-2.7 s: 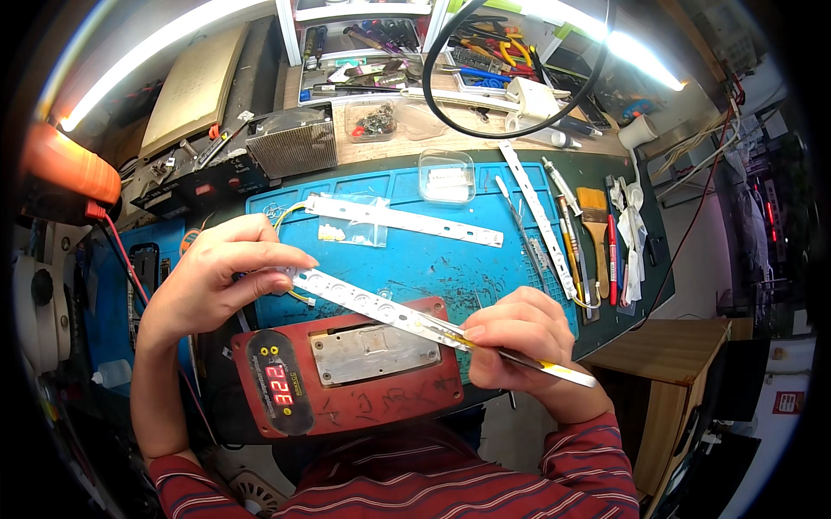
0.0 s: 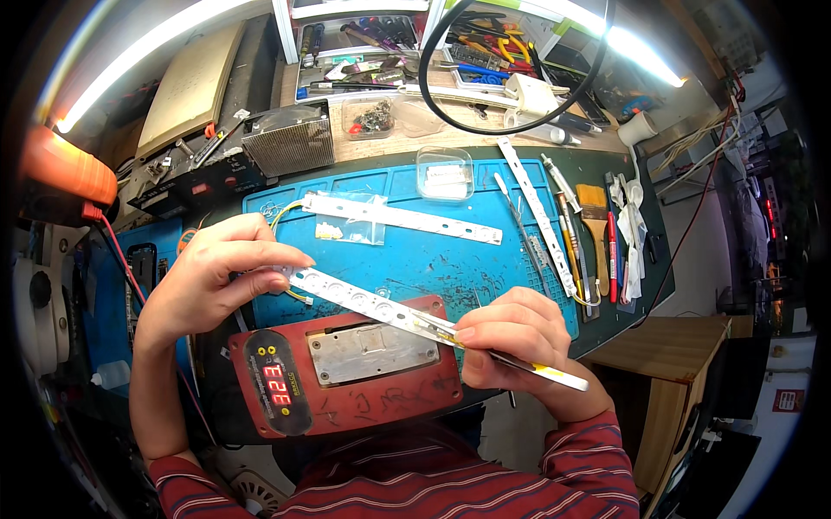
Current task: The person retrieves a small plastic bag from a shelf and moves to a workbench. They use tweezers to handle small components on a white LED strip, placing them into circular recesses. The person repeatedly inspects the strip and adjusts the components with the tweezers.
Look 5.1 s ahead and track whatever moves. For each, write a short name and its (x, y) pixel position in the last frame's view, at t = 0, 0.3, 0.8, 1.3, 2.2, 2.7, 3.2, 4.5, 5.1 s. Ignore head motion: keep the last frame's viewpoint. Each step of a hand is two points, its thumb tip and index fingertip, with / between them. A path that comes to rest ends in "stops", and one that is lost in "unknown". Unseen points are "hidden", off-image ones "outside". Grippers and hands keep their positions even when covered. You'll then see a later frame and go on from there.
white LED strip: (374, 306) (374, 306) (379, 307) (384, 286) (375, 260) (381, 259) (369, 257) stops
tweezers with yellow tape: (500, 353) (500, 353) (524, 357) (542, 267) hidden hidden (584, 192) (600, 297) (597, 268)
left hand: (280, 290)/(302, 265) (282, 289)/(302, 265) (279, 288)/(301, 264) (273, 267)/(288, 243) (299, 254)/(300, 232) (300, 248)/(302, 229) (124, 365)/(124, 349) (256, 427)/(220, 427) (313, 392)/(261, 275)
right hand: (454, 339)/(462, 331) (454, 340)/(462, 332) (480, 336)/(492, 335) (550, 273)/(553, 266) (549, 229)/(565, 214) (561, 226)/(581, 210) (592, 194)/(588, 182) (603, 289)/(598, 275) (602, 268)/(599, 252)

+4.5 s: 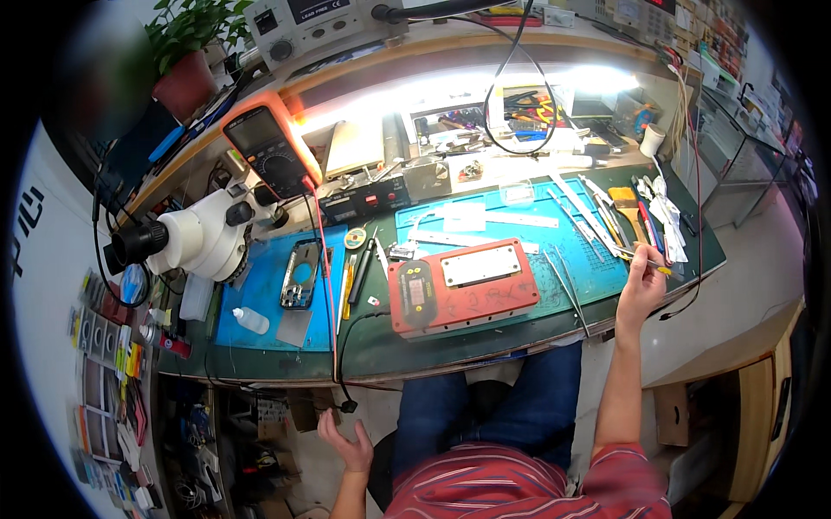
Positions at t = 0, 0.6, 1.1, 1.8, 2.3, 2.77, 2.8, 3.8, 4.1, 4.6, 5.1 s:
tweezers with yellow tape: (644, 261) (644, 251) (652, 253) (649, 253) (650, 260) (629, 249) (629, 258) (613, 217) (581, 188) (558, 197) (551, 188)
red heating plate: (462, 287) (461, 287) (376, 354) (215, 353) (221, 330) (228, 326) stops
long steel tweezers: (569, 291) (569, 291) (569, 291) (569, 291) (569, 291) (569, 291) (569, 291) (593, 204) (588, 207) (553, 181) (554, 185)
left hand: (359, 419)/(326, 408) (430, 335)/(411, 234) (374, 421)/(315, 340) (239, 381)/(186, 381) (238, 355)/(185, 349) (243, 366)/(218, 350) (263, 360)/(243, 344) (424, 219)/(425, 198) (426, 235)/(428, 219) (427, 253)/(428, 230) (451, 224)/(455, 188)
right hand: (642, 252)/(637, 246) (646, 247)/(644, 240) (643, 244)/(641, 236) (642, 243)/(640, 235) (640, 249)/(637, 243) (627, 250)/(627, 242) (619, 253)/(620, 244) (604, 217)/(607, 208) (572, 197)/(577, 186) (566, 178)/(558, 177) (557, 195)/(552, 171)

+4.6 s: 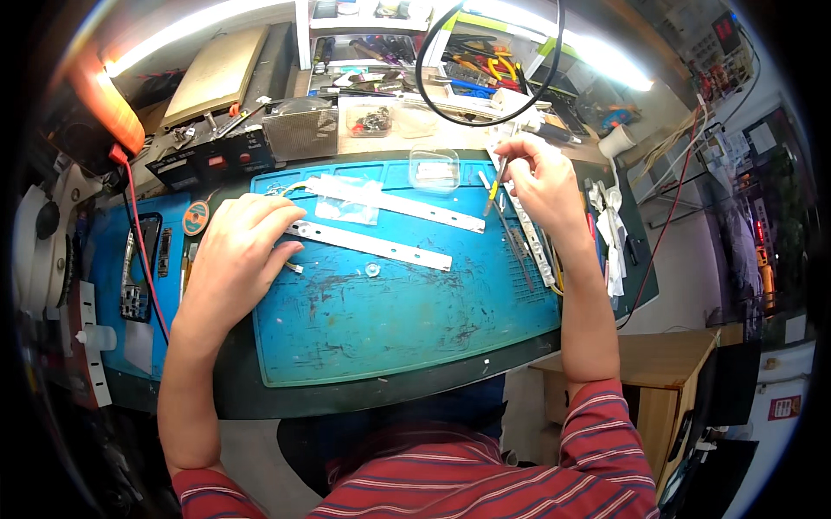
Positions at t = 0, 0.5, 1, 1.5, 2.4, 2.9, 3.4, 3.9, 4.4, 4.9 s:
white LED strip: (370, 245) (370, 245) (370, 245) (370, 245) (370, 245) (370, 245) (370, 245) (370, 245) (355, 244) (376, 265)
small clear plastic bag of LEDs: (348, 200) (353, 201) (345, 208) (395, 241) (391, 268) (396, 281) (221, 153) (218, 240) (223, 243) (228, 246)
long steel tweezers: (497, 166) (496, 174) (495, 178) stops
left hand: (292, 247)/(297, 213) (332, 203)/(347, 150) (329, 189)/(332, 179) (362, 241)/(357, 238) (373, 245)/(370, 249) (384, 259)/(382, 256) (188, 141)/(204, 134) (217, 213)/(215, 192) (261, 233)/(271, 205) (267, 271)/(281, 250)
right hand: (514, 163)/(502, 157) (493, 182)/(497, 149) (445, 198)/(437, 181) (406, 231)/(394, 226) (402, 247)/(396, 248) (402, 254)/(400, 257) (428, 225)/(424, 208) (472, 187)/(467, 176) (464, 196)/(459, 187) (467, 191)/(463, 183)

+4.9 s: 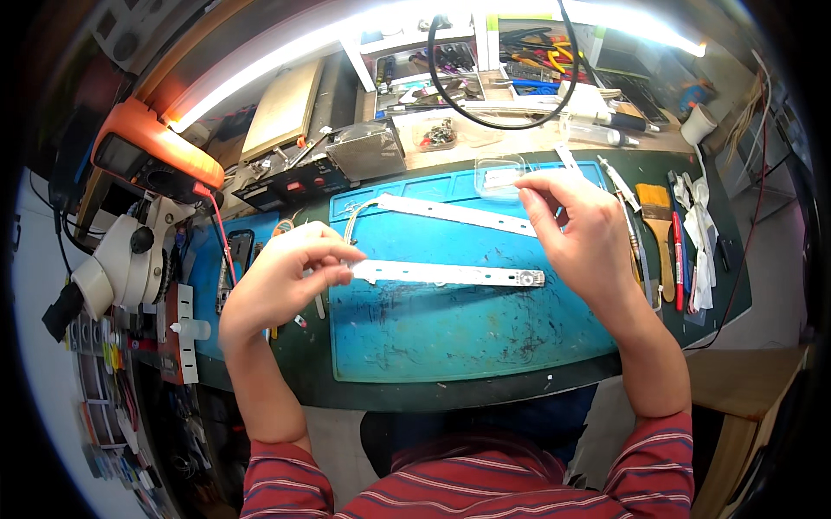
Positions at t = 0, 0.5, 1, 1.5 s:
white LED strip: (448, 274) (468, 311) stops
left hand: (344, 279)/(357, 261) (359, 330)/(361, 305) (365, 324)/(360, 309) (376, 330)/(375, 316)
right hand: (528, 197)/(524, 189) (532, 186)/(529, 181) (529, 186)/(525, 175) (546, 236)/(542, 220)

